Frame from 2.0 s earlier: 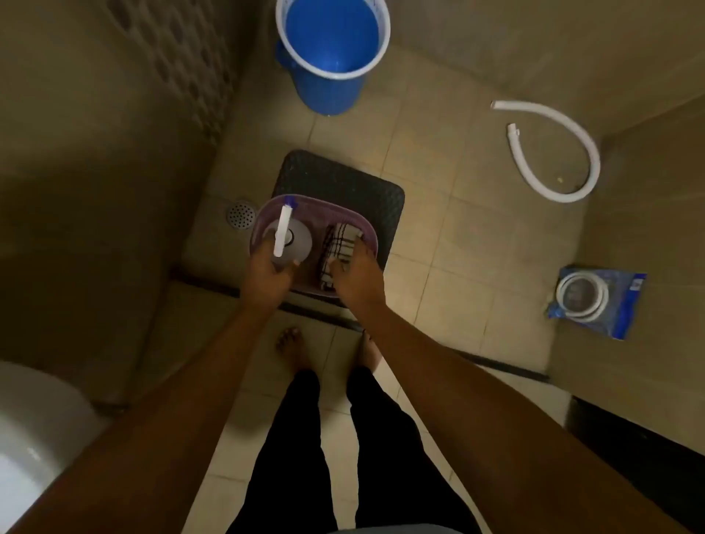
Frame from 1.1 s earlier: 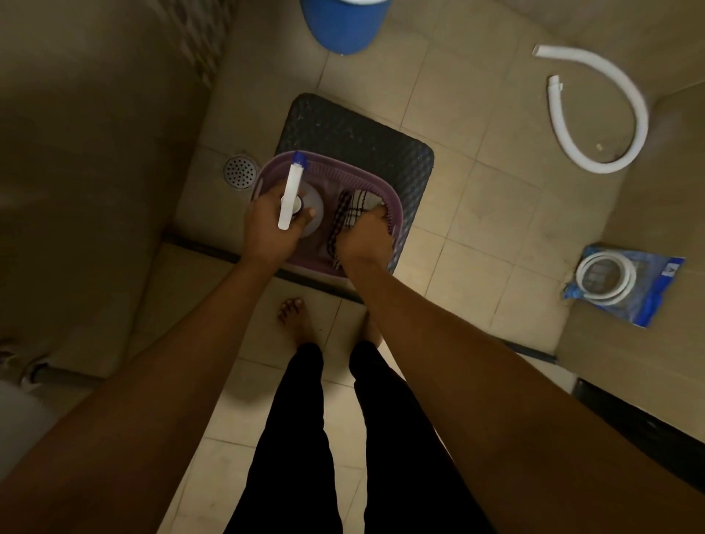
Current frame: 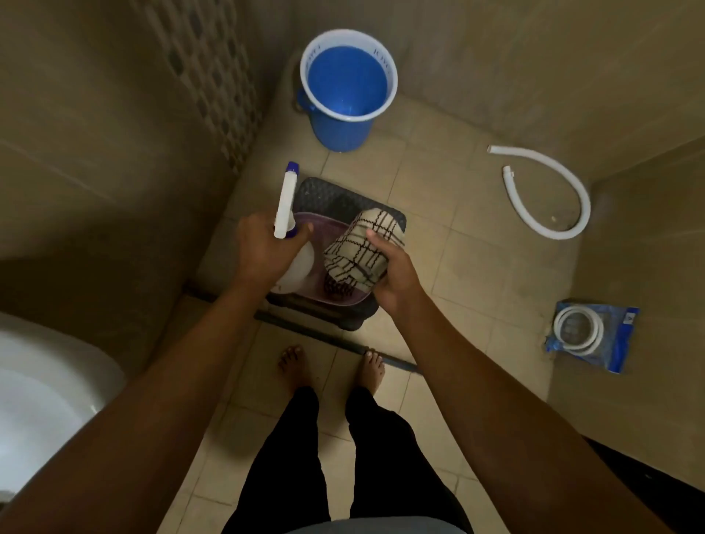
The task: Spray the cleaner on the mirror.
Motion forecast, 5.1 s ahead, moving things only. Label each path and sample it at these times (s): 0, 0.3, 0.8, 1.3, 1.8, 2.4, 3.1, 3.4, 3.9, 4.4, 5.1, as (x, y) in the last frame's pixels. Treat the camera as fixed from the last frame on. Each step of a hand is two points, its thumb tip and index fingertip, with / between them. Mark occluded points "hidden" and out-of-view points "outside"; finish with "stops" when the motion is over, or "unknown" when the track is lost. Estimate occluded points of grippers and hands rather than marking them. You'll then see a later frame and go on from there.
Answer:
white spray bottle with blue nozzle: (289, 242) (269, 239) (215, 280) hidden hidden hidden hidden hidden hidden hidden hidden
beige checked cloth: (361, 251) (369, 235) (346, 183) outside hidden hidden hidden hidden hidden hidden hidden
left hand: (309, 227)/(290, 237) (292, 216)/(272, 226) (219, 220)/(205, 252) unknown
right hand: (362, 237)/(358, 235) (368, 238)/(358, 220) (350, 192)/(331, 159) outside unknown

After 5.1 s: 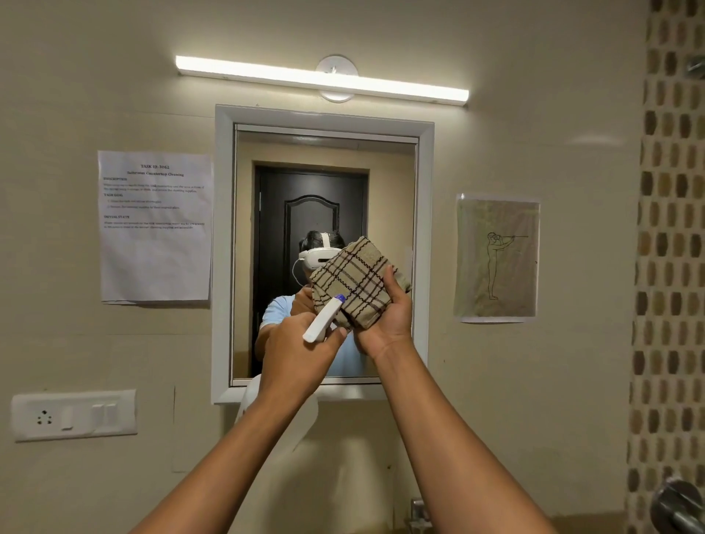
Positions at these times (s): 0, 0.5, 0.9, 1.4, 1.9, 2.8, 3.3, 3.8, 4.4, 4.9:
white spray bottle with blue nozzle: (294, 377) (273, 366) (267, 331) (235, 268) (265, 257) (361, 301) (255, 327) (220, 366) (325, 372) (346, 399)
beige checked cloth: (358, 282) (365, 284) (403, 278) (408, 272) (419, 272) (450, 279) (405, 285) (396, 304) (429, 311) (442, 323)
left hand: (343, 321)/(333, 321) (317, 307)/(304, 295) (285, 265)/(270, 256) (244, 205)/(238, 205) (280, 193)/(273, 200) (391, 236)/(386, 242) (276, 254)/(267, 264) (246, 291)/(235, 303) (356, 303)/(346, 303) (374, 331)/(367, 338)
right hand: (378, 268)/(361, 266) (383, 270)/(369, 265) (430, 260)/(408, 250) (436, 252)/(417, 244) (445, 256)/(426, 248) (473, 261)/(450, 255) (429, 267)/(405, 258) (417, 283)/(394, 274) (456, 291)/(427, 283) (465, 303)/(436, 296)

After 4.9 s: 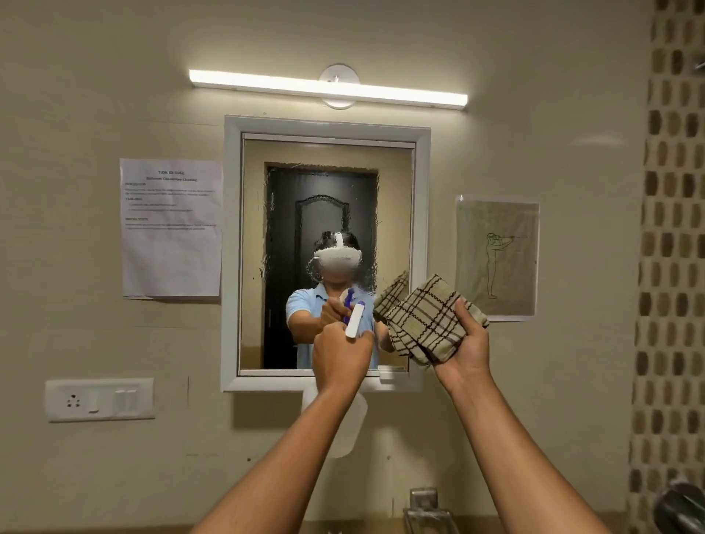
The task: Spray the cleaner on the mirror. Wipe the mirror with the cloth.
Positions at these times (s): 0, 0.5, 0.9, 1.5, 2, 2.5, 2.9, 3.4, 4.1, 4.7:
white spray bottle with blue nozzle: (340, 389) (223, 429) (254, 461) (362, 455) (356, 471) (323, 493) outside outside outside outside
beige checked cloth: (432, 319) (392, 329) (408, 342) (454, 360) (454, 382) (451, 471) outside outside outside outside
left hand: (368, 326)/(361, 332) (256, 358)/(248, 375) (285, 387)/(280, 405) (388, 390)/(383, 405) (375, 400)/(374, 415) (344, 423)/(341, 442) (413, 474)/(408, 489) outside outside outside
right hand: (453, 301)/(427, 294) (412, 312)/(390, 306) (428, 326)/(405, 320) (473, 341)/(447, 335) (473, 363)/(450, 357) (457, 459)/(443, 446) outside outside outside outside

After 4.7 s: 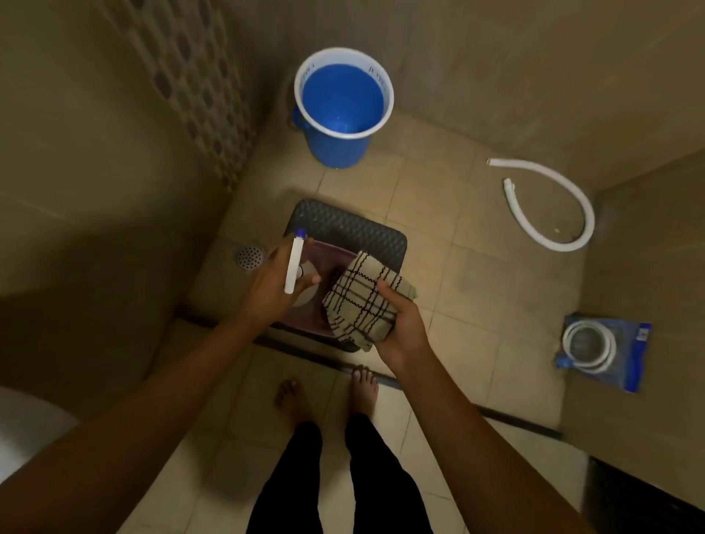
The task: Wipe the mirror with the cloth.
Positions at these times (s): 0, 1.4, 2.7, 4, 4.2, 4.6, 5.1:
beige checked cloth: (363, 299) (364, 273) hidden hidden hidden hidden hidden
left hand: (318, 278)/(303, 240) (251, 270)/(254, 237) unknown
right hand: (375, 288)/(362, 281) (381, 257)/(360, 244) unknown

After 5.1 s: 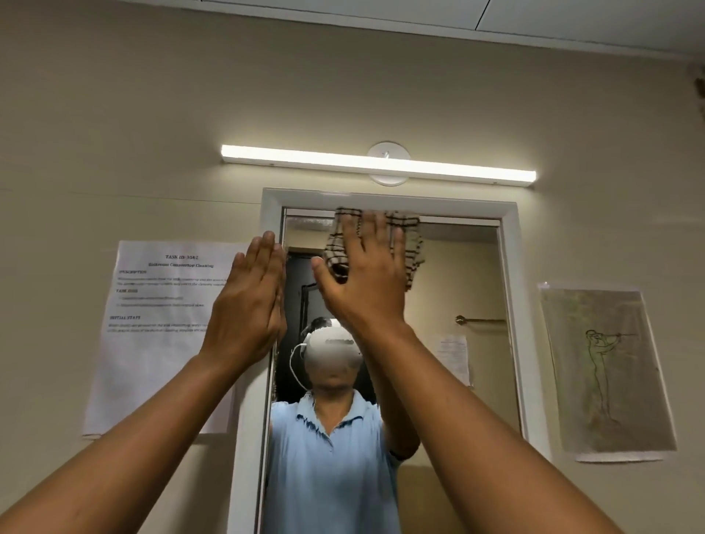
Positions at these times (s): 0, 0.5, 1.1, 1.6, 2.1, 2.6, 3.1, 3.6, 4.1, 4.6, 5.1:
beige checked cloth: (374, 248) (331, 246) (475, 286) (444, 249) (313, 253) (397, 282) (486, 341) (369, 273) (323, 358) (461, 336) (478, 411)
left hand: (274, 292)/(277, 243) (274, 296)/(274, 245) (273, 302)/(274, 248) (267, 311)/(272, 252) (266, 314)/(260, 269) (259, 337)/(268, 278) (260, 345)/(266, 285) (252, 357)/(265, 294) (249, 393)/(260, 334) (245, 403)/(265, 341) (259, 430)/(263, 363)
right hand: (318, 257)/(352, 210) (295, 276)/(299, 230) (437, 302)/(457, 258) (400, 254)/(427, 217) (271, 275)/(287, 228) (365, 313)/(371, 265) (445, 353)/(469, 310) (328, 283)/(344, 243) (285, 402)/(294, 345) (425, 353)/(441, 306) (433, 426)/(457, 378)

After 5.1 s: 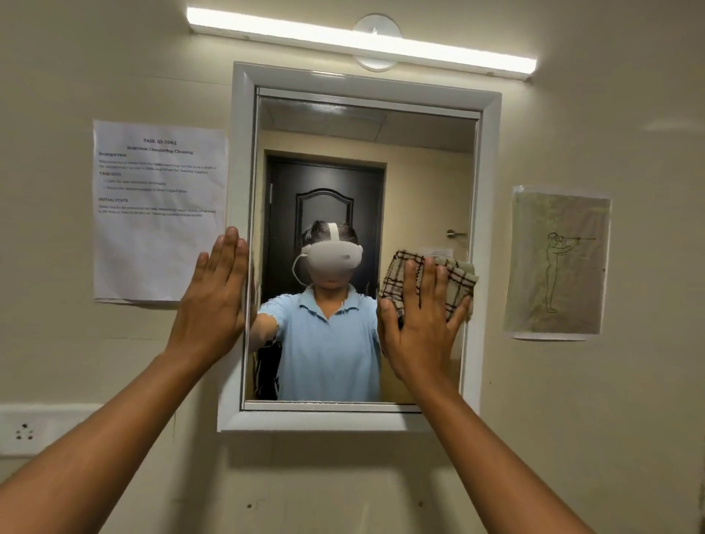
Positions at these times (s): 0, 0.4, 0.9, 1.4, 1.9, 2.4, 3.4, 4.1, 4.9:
beige checked cloth: (428, 288) (310, 212) (287, 284) (420, 264) (410, 326) (285, 319) (354, 356) (330, 367) (411, 364)
left hand: (241, 294)/(242, 240) (236, 292)/(238, 248) (229, 329)/(230, 277) (227, 333)/(235, 280) (227, 337)/(235, 284) (225, 348)/(231, 300) (222, 376)/(233, 317) (220, 398)/(227, 341) (221, 405)/(229, 343)
right hand: (389, 299)/(416, 262) (265, 227)/(285, 184) (252, 312)/(262, 265) (384, 278)/(405, 237) (370, 333)/(401, 300) (246, 344)/(260, 300) (313, 368)/(345, 332) (299, 402)/(303, 359) (379, 384)/(389, 347)

